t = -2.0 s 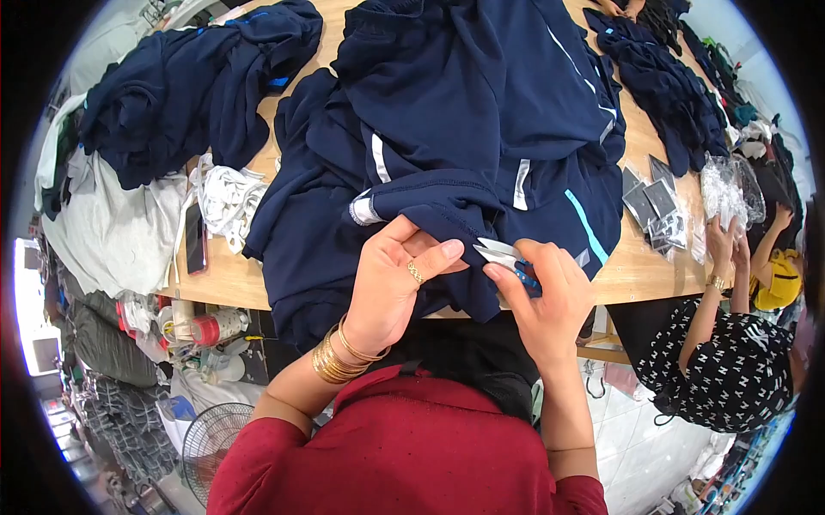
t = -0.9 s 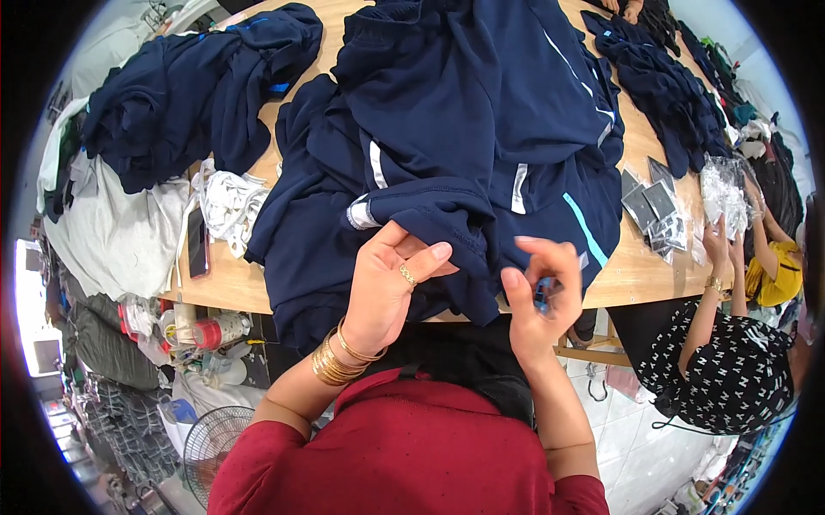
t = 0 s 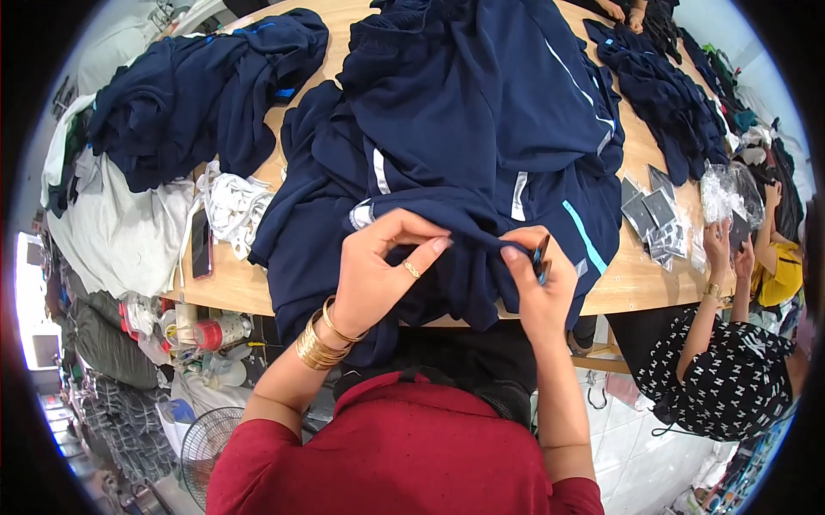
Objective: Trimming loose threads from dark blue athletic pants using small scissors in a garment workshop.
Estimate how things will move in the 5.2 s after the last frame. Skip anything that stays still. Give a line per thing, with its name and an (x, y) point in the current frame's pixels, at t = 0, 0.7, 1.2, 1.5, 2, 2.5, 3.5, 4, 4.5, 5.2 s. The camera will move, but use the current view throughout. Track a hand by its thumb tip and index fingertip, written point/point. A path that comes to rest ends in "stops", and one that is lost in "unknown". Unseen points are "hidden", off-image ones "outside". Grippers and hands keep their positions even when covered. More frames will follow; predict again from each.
blue-handled thread snips: (541, 261) (554, 218) (609, 242) (556, 262) (476, 323) (606, 220) (537, 227) (547, 220) (551, 234) (541, 299)
navy athletic pants with white stripes: (451, 131) (453, 138) (411, 152) (402, 204) (401, 216) (441, 177) (426, 167) (421, 167) stops
left hand: (446, 256)/(447, 222) (447, 219)/(456, 232) (175, 232)/(161, 215) (288, 222)/(288, 210) (418, 270)/(415, 246) (436, 36)/(426, 40) (467, 241)/(462, 198) (426, 198)/(427, 216) (455, 230)/(458, 239) (485, 272)/(481, 273)
right hand: (504, 250)/(507, 240) (522, 215)/(516, 225) (583, 235)/(574, 228) (531, 259)/(534, 247) (455, 323)/(471, 306) (572, 218)/(568, 209) (516, 228)/(519, 222) (516, 224)/(506, 231) (510, 241)/(504, 244) (519, 305)/(541, 282)

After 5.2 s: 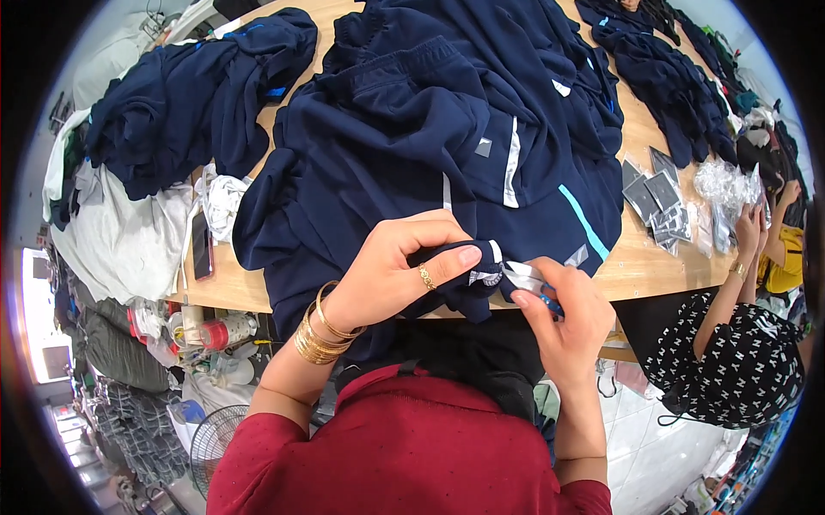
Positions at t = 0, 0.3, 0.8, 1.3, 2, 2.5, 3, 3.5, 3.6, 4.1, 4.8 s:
blue-handled thread snips: (535, 286) (526, 289) (524, 290) (525, 292) (524, 289) (526, 289) (524, 290) (520, 293) (516, 290) (528, 253) (536, 246)
right hand: (512, 292)/(535, 268) (505, 297)/(528, 272) (502, 298)/(525, 274) (510, 298)/(531, 278) (507, 295)/(526, 275) (508, 294)/(528, 276) (508, 295)/(526, 277) (504, 298)/(522, 280) (502, 297)/(520, 277) (494, 276)/(486, 245) (506, 249)/(500, 256)

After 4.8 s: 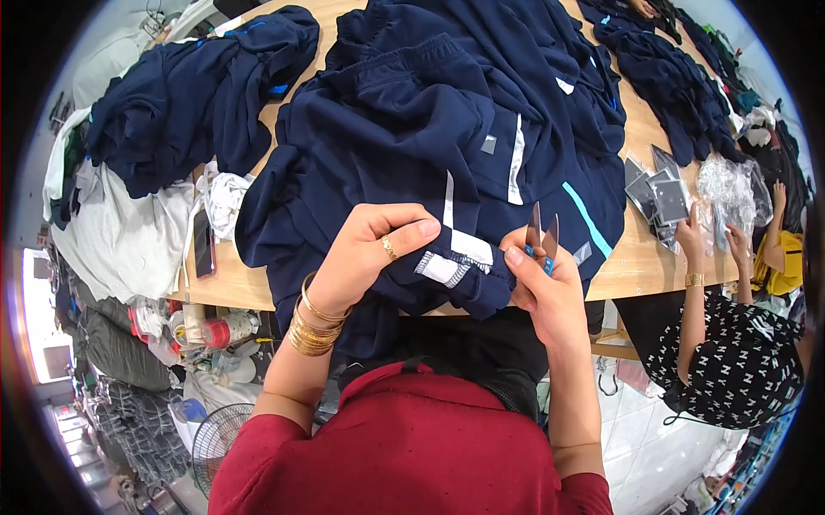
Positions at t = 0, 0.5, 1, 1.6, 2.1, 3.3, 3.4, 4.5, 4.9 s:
blue-handled thread snips: (541, 245) (545, 238) (540, 248) (521, 247) (511, 277) (502, 278) (502, 277) (511, 276) (503, 278)
navy athletic pants with white stripes: (402, 154) (404, 153) (406, 152) (388, 159) stops
left hand: (433, 228)/(438, 238) (419, 218)/(420, 230) (372, 178)/(389, 185) (442, 257)/(446, 255) (442, 242)/(440, 250) (452, 251)/(449, 258) (451, 251)/(448, 259) (439, 243)/(441, 256) (450, 244)/(449, 260)
right hand: (512, 247)/(505, 254) (512, 246)/(493, 231) (493, 262)/(486, 236) (470, 256)/(465, 245) (484, 282)/(502, 264) (483, 280)/(501, 263) (483, 280)/(500, 263) (477, 271)/(490, 256) (478, 289)/(502, 265)

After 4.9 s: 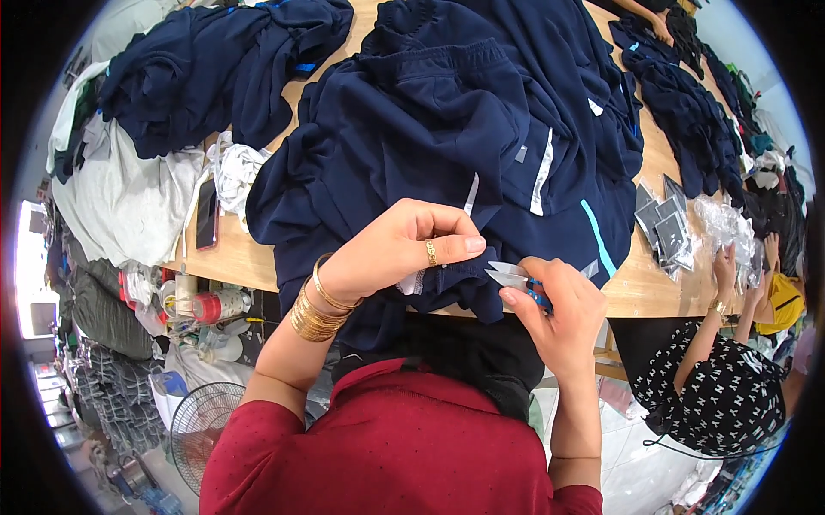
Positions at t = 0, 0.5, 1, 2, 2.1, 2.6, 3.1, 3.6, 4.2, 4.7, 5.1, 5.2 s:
blue-handled thread snips: (525, 283) (524, 285) (515, 289) (550, 274) (555, 267) (483, 316) (509, 327) (531, 338) (526, 349) (521, 328) (543, 298) (538, 293)
navy athletic pants with white stripes: (428, 154) (430, 156) (430, 156) (429, 154) (428, 157) (424, 155) (425, 163) (428, 161) (439, 167) (436, 163) (444, 159) (443, 158)
left hand: (482, 244)/(477, 260) (485, 243)/(475, 262) (487, 236)/(480, 252) (486, 237)/(481, 254) (485, 242)/(482, 256) (445, 254)/(470, 236) (396, 199)/(421, 182) (393, 202)/(413, 178) (461, 258)/(480, 248) (465, 256)/(465, 231) (476, 265)/(468, 222) (475, 266)/(467, 222)
right hand: (500, 291)/(525, 270) (500, 292)/(525, 273) (493, 294)/(522, 280) (519, 280)/(546, 259) (521, 273)/(541, 228) (491, 285)/(480, 261) (504, 305)/(505, 291) (519, 306)/(532, 306) (519, 313)/(530, 314) (502, 312)/(517, 294) (516, 299)/(539, 281) (514, 291)/(535, 278)

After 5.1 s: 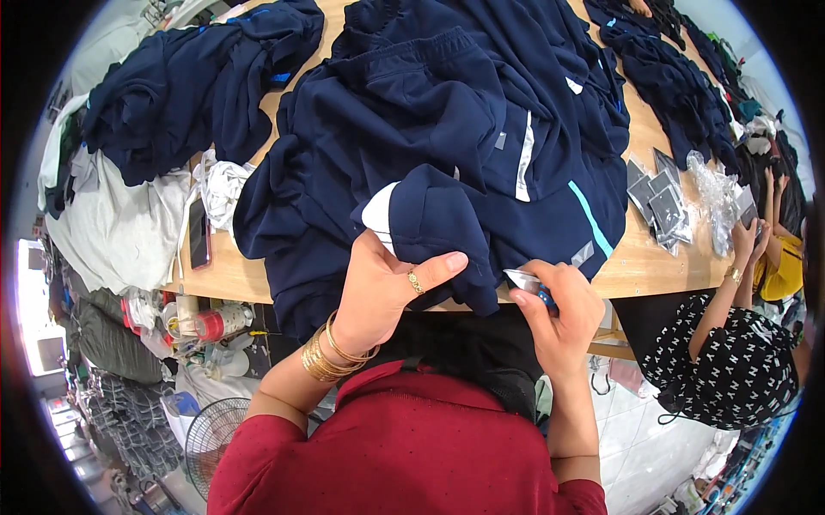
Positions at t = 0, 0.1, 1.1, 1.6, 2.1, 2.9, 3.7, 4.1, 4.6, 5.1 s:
blue-handled thread snips: (534, 287) (528, 283) (519, 278) (512, 280) (541, 304) (545, 301) (534, 275) (547, 268) (547, 278) (529, 284)
left hand: (459, 260)/(447, 216) (458, 261)/(446, 216) (456, 264)/(446, 217) (457, 265)/(445, 218) (457, 262)/(443, 219) (454, 255)/(463, 246) (470, 259)/(478, 242) (467, 260)/(471, 235) (475, 270)/(478, 249) (468, 263)/(471, 237)
right hand: (506, 291)/(529, 270) (503, 283)/(524, 267) (493, 281)/(517, 263) (492, 285)/(516, 265) (487, 292)/(517, 252) (500, 268)/(505, 252) (511, 263)/(505, 244) (518, 264)/(541, 238) (518, 253)/(523, 248) (504, 289)/(526, 269)

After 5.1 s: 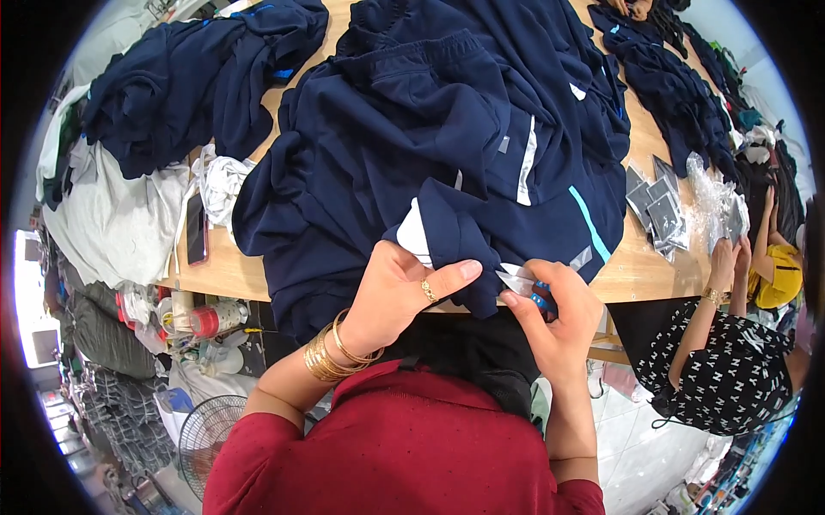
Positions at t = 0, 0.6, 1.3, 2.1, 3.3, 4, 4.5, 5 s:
blue-handled thread snips: (530, 288) (522, 287) (592, 294) (619, 476) (553, 298) (554, 298) (552, 294) (561, 307)
navy athletic pants with white stripes: (416, 157) (420, 157) (420, 154) (418, 162) (412, 174) stops
left hand: (472, 266)/(475, 240) (470, 269)/(474, 247) (469, 266)/(470, 243) (474, 275)/(476, 243) (458, 305)/(469, 255) (460, 305)/(467, 249) unknown
right hand: (505, 292)/(528, 273) (504, 289)/(525, 270) (555, 277)/(549, 281) outside (489, 310)/(499, 292) (498, 306)/(504, 295) (499, 303)/(505, 292) (510, 293)/(517, 278)

